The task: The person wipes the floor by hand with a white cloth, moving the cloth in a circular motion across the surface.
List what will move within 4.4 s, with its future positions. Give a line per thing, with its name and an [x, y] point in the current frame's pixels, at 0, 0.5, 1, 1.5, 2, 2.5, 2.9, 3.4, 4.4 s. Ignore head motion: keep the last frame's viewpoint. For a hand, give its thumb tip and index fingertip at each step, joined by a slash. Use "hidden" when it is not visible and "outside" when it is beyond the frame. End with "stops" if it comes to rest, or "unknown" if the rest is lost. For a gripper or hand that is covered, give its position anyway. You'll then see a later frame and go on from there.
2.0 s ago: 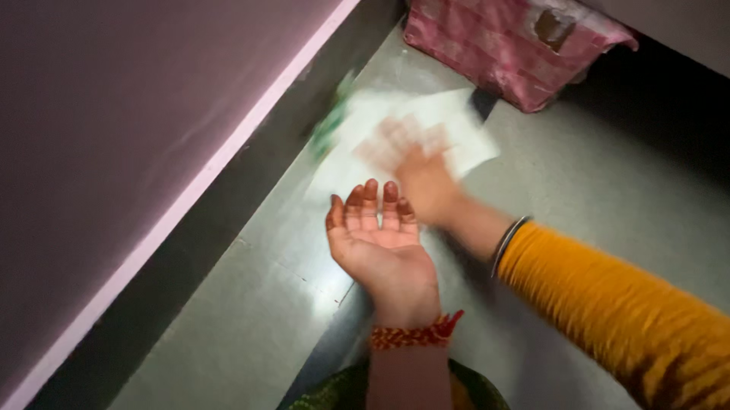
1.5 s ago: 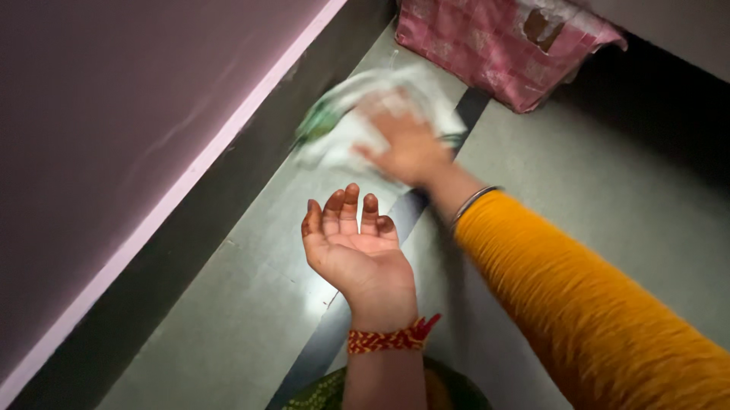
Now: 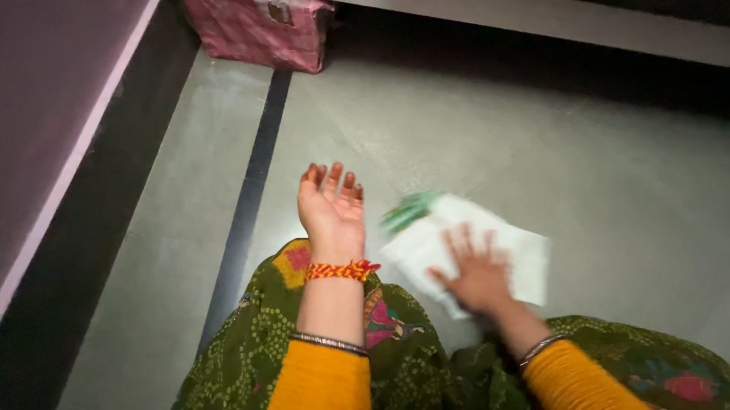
white cloth with green patterned border: [465, 251] [419, 211] [528, 188] [309, 177] [508, 201] [439, 161] [415, 216] [471, 221] [423, 203]
left hand: [312, 168]/[322, 170] [304, 154]/[317, 153] [290, 150]/[303, 148] [295, 150]/[308, 144] [289, 144]/[306, 143] [287, 146]/[303, 146] [289, 146]/[303, 143] [289, 145]/[302, 143] [296, 143]/[309, 144]
right hand: [431, 273]/[447, 233] [386, 238]/[389, 209] [488, 202]/[505, 173] [350, 183]/[340, 154] [474, 216]/[506, 196] [415, 186]/[437, 159] [384, 252]/[416, 218] [447, 255]/[473, 222] [419, 224]/[424, 201]

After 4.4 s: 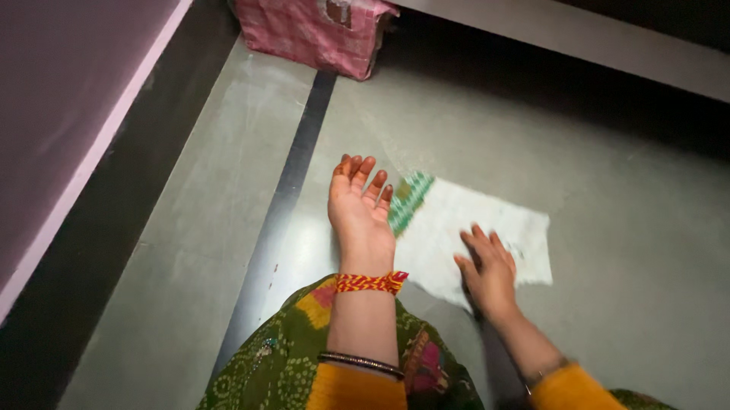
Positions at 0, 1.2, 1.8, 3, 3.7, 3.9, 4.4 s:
white cloth with green patterned border: [465, 236] [503, 278] [456, 214] [339, 157] [576, 217] [469, 274] [538, 236]
left hand: [344, 160]/[356, 161] [344, 161]/[358, 162] [346, 157]/[357, 159] [324, 157]/[334, 152] [323, 148]/[334, 145] [321, 147]/[334, 147] [323, 156]/[335, 153]
right hand: [459, 259]/[466, 235] [493, 303]/[504, 262] [448, 242]/[463, 197] [329, 208]/[330, 166] [550, 216]/[584, 208] [451, 296]/[475, 263] [497, 233]/[538, 221]

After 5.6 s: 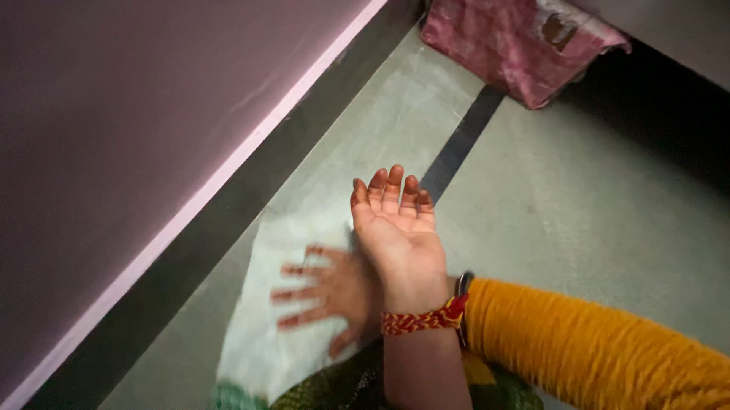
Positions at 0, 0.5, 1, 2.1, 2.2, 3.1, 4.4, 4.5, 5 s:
white cloth with green patterned border: [285, 310] [515, 141] [670, 331] outside outside outside outside outside outside
left hand: [356, 183]/[380, 179] [349, 192]/[386, 177] [401, 188]/[430, 187] [669, 348]/[678, 360] [657, 340]/[657, 348] [699, 331]/[688, 332] [660, 347]/[625, 307] [692, 356]/[656, 310] [715, 299]/[676, 252]
right hand: [345, 281]/[330, 227] [487, 167]/[520, 128] [610, 337]/[660, 305] outside outside outside outside outside outside

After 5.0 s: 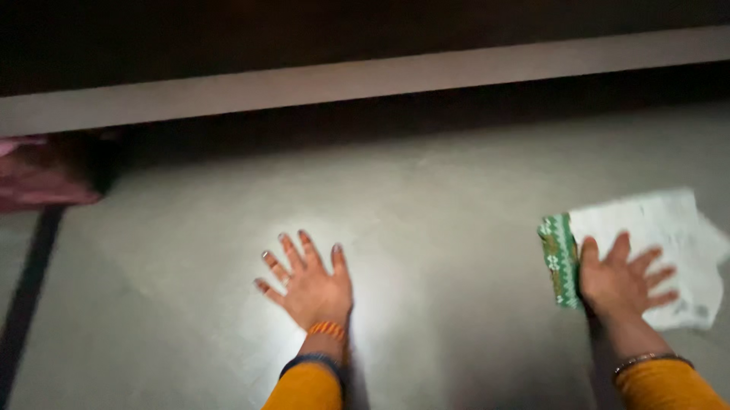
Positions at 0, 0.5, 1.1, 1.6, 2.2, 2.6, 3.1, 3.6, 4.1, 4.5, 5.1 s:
white cloth with green patterned border: [634, 257] [517, 240] [361, 274] [363, 204] [365, 184] [220, 228] [344, 207] [373, 251] [242, 258] [380, 224] [334, 188]
left hand: [335, 249]/[297, 231] [307, 204]/[270, 186] [295, 228]/[267, 202] [212, 270]/[175, 248] [213, 263]/[168, 245] [215, 264]/[167, 241] [217, 262]/[167, 242] [227, 261]/[177, 244] [224, 264]/[170, 240] [222, 265]/[177, 246] [220, 263]/[176, 246]
right hand: [587, 238]/[630, 231] [477, 264]/[497, 221] [339, 311]/[337, 265] [335, 229]/[343, 193] [338, 205]/[357, 174] [207, 264]/[199, 230] [315, 230]/[332, 193] [360, 295]/[366, 243] [229, 325]/[232, 277] [354, 257]/[364, 219] [309, 215]/[325, 181]

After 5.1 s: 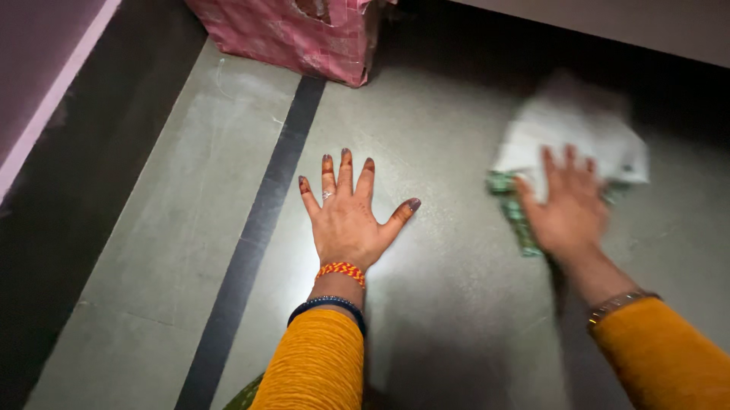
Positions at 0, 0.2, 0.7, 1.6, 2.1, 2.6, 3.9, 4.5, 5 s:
white cloth with green patterned border: [566, 162] [602, 240] [450, 164] [557, 161] [500, 336] [608, 339] [517, 299] [511, 297] [597, 369]
left hand: [418, 203]/[365, 161] [417, 203]/[364, 161] [415, 204]/[366, 161] [412, 199]/[363, 159] [439, 224]/[393, 184] [480, 308]/[442, 254] [509, 316]/[453, 259] [495, 306]/[453, 258] [504, 313]/[454, 257]
right hand: [516, 181]/[549, 146] [540, 267]/[581, 233] [419, 201]/[433, 155] [513, 180]/[547, 140] [466, 394]/[508, 337] [541, 364]/[597, 315] [527, 305]/[528, 251] [506, 334]/[501, 293] [595, 364]/[612, 359]

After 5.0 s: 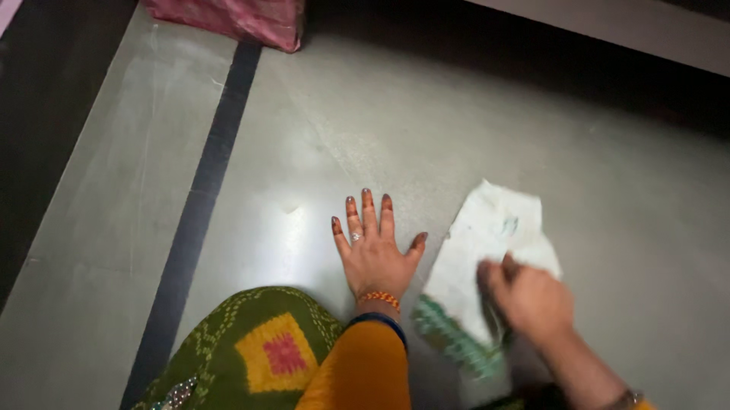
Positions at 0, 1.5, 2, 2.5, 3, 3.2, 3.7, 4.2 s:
white cloth with green patterned border: [490, 273] [536, 201] [434, 211] [450, 245] [504, 291] [353, 278] [343, 151] [59, 226]
left hand: [421, 234]/[382, 196] [437, 234]/[388, 195] [438, 232]/[389, 189] [435, 228]/[390, 188] [356, 141]/[298, 117] [221, 145]/[217, 138] [149, 157]/[175, 143] [65, 157]/[91, 144]
right hand: [487, 267]/[502, 266] [504, 202]/[525, 175] [410, 236]/[409, 195] [426, 265]/[431, 220] [465, 283]/[498, 254] [335, 305]/[343, 264] [310, 160]/[326, 118] [151, 160]/[142, 144]

